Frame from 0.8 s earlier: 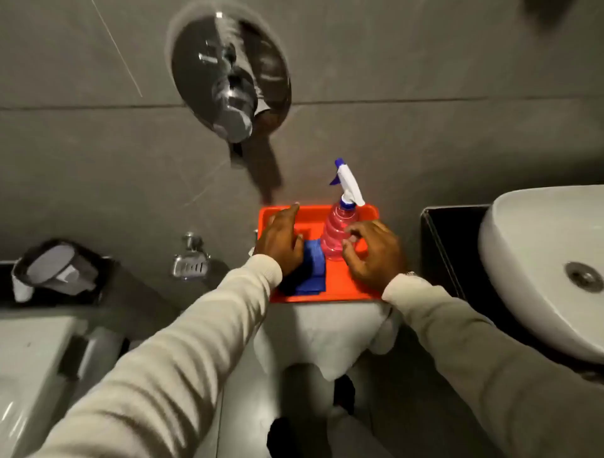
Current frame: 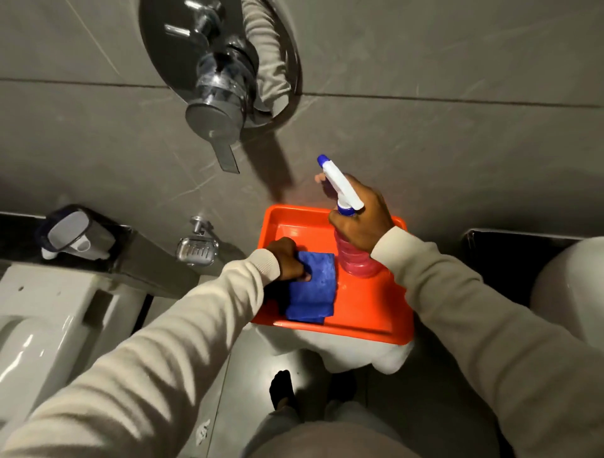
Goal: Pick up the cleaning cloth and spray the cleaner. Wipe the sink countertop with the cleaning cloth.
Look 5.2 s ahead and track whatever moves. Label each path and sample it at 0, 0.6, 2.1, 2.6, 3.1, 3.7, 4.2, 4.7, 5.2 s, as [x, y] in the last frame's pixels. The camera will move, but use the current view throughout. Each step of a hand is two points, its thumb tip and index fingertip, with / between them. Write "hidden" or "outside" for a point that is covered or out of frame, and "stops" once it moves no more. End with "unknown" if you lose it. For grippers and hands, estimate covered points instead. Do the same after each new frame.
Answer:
blue cleaning cloth: [311, 285] [306, 271] [284, 268] [364, 324] outside outside outside outside outside
pink spray bottle: [353, 231] [423, 302] [356, 233] [341, 230] stops
left hand: [308, 277]/[301, 266] [304, 281]/[304, 248] [282, 278]/[286, 240] [347, 328]/[371, 289] [584, 448]/outside outside outside outside outside
right hand: [337, 215]/[323, 178] [369, 290]/[370, 277] [346, 205]/[346, 191] [419, 297]/[388, 286] outside outside outside outside outside

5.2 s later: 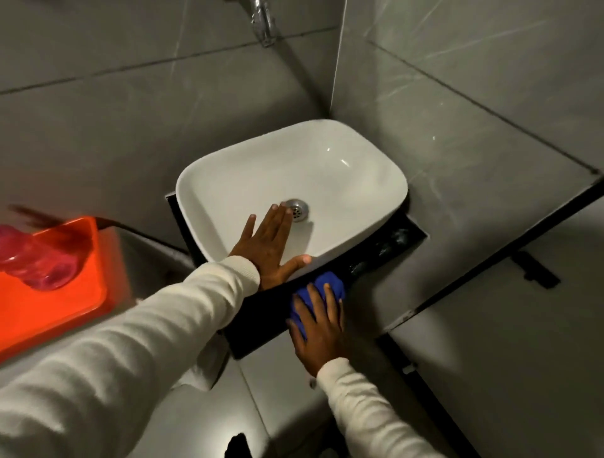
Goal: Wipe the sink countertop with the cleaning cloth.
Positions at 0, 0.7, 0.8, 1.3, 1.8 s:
blue cleaning cloth: [317, 300] [387, 252] [388, 253] [399, 245] [397, 242]
left hand: [306, 258]/[288, 210] [357, 231]/[322, 191] [360, 229]/[324, 189] [360, 229]/[324, 187] [327, 235]/[297, 200]
right hand: [290, 324]/[295, 299] [364, 264]/[370, 251] [365, 266]/[370, 252] [370, 254]/[379, 239] [367, 250]/[378, 236]

